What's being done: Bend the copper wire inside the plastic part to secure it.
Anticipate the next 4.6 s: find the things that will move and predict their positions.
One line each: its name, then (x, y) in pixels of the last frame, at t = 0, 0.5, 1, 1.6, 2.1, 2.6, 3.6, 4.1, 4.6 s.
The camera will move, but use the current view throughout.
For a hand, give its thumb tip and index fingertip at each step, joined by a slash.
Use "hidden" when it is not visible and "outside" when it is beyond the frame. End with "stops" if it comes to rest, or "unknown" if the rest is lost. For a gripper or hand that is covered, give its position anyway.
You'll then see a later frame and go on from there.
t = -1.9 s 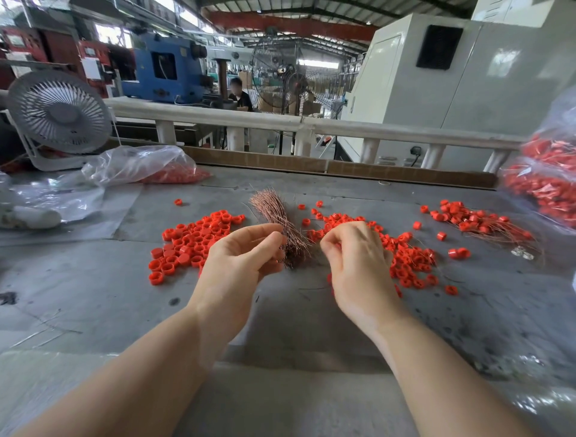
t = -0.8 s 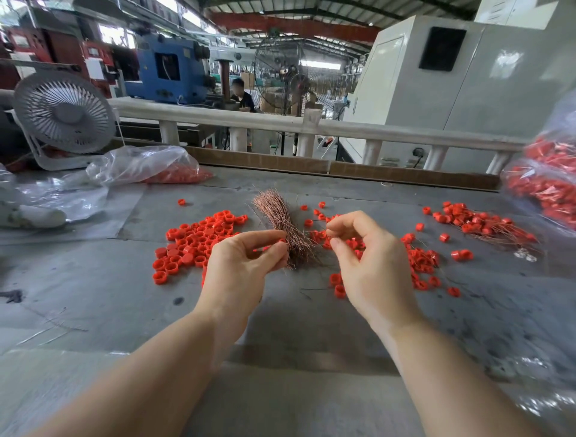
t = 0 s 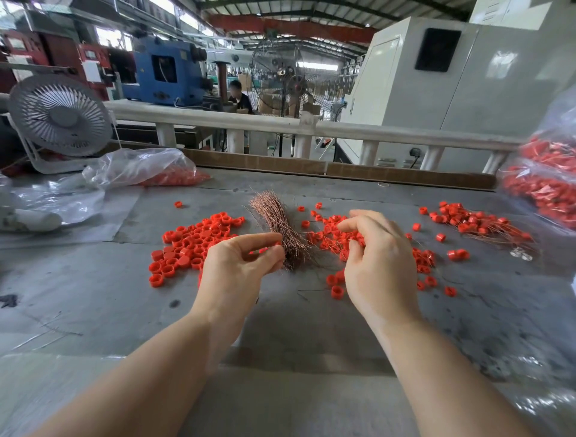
red plastic cap: (277, 247) hidden hidden (299, 248) (298, 249) (295, 243) (295, 238) (297, 239) (299, 241)
left hand: (283, 249)/(286, 234) (304, 267)/(313, 251) (319, 283)/(327, 284) (299, 254)/(312, 239) (300, 256)/(314, 240) (289, 246)/(301, 231) (291, 247)/(304, 228) (290, 244)/(304, 230) (291, 244)/(307, 233)
right hand: (361, 246)/(342, 227) (336, 227)/(323, 228) (294, 255)/(294, 259) (306, 249)/(302, 251) (304, 251)/(302, 253) (313, 235)/(305, 237) (312, 231)/(312, 231) (306, 241)/(314, 238) (303, 249)/(309, 239)

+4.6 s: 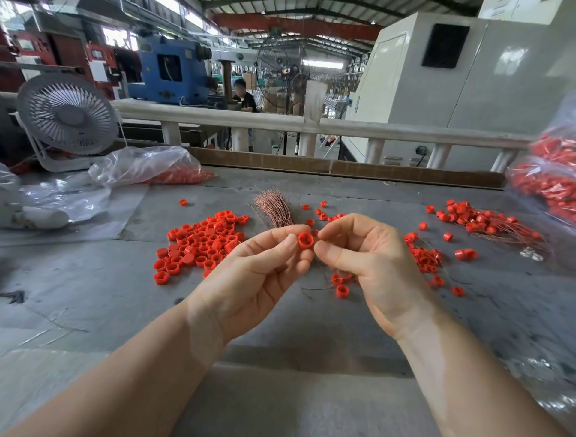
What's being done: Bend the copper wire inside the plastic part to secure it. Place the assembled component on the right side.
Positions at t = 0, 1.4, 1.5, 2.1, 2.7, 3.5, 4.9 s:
left hand: (296, 242)/(313, 231) (296, 244)/(315, 230) (297, 248)/(314, 230) (299, 252)/(316, 231) (303, 256)/(319, 235) (303, 250)/(320, 231) (299, 239)/(315, 229)
right hand: (309, 247)/(315, 237) (313, 244)/(319, 237) (313, 244)/(319, 237) (314, 240)/(320, 234) (315, 237)/(320, 235) (316, 234)/(320, 232) (315, 247)/(315, 240)

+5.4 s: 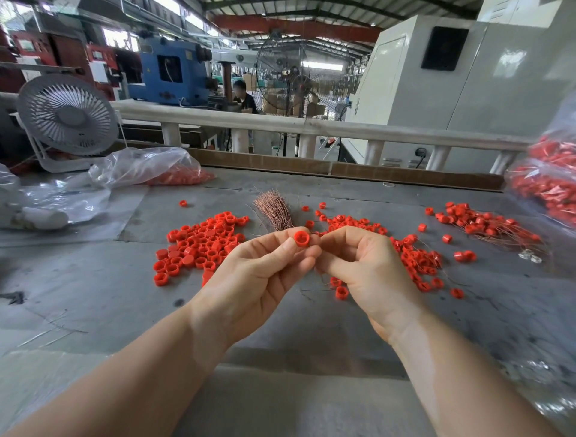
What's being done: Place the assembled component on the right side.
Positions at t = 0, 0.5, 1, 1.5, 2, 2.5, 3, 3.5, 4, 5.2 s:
thin copper wire: (316, 241) (310, 244) (313, 252) (314, 254) (318, 256) stops
small red plastic insert: hidden hidden hidden (342, 278) (334, 283) (331, 264) (328, 239) (328, 237) (323, 233) (319, 233)
left hand: (299, 240)/(315, 233) (291, 241)/(301, 235) (293, 243)/(301, 237) (292, 245)/(302, 237) (298, 248)/(308, 241) (300, 244)/(313, 236) (300, 247)/(316, 239) (300, 248)/(313, 240) (302, 248)/(316, 240) (299, 244)/(309, 235)
right hand: (301, 251)/(308, 249) (349, 240)/(346, 239) (352, 263)/(342, 259) (342, 266)/(338, 268) (331, 263)/(331, 270) (330, 243)/(326, 243) (324, 240)/(328, 229) (327, 239)/(335, 235) (320, 242)/(318, 231) (316, 235)/(316, 228)

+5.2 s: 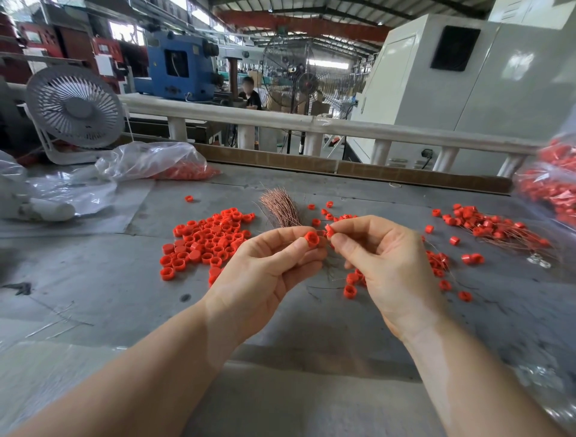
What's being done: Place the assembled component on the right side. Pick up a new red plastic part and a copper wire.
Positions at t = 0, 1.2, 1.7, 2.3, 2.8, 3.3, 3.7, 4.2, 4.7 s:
small red plastic insert: (329, 232) (321, 238) stops
right hand: (326, 234)/(326, 226) (317, 240)/(317, 235) (320, 238)/(318, 234) (315, 241)/(318, 238) (321, 238)/(320, 240) stops

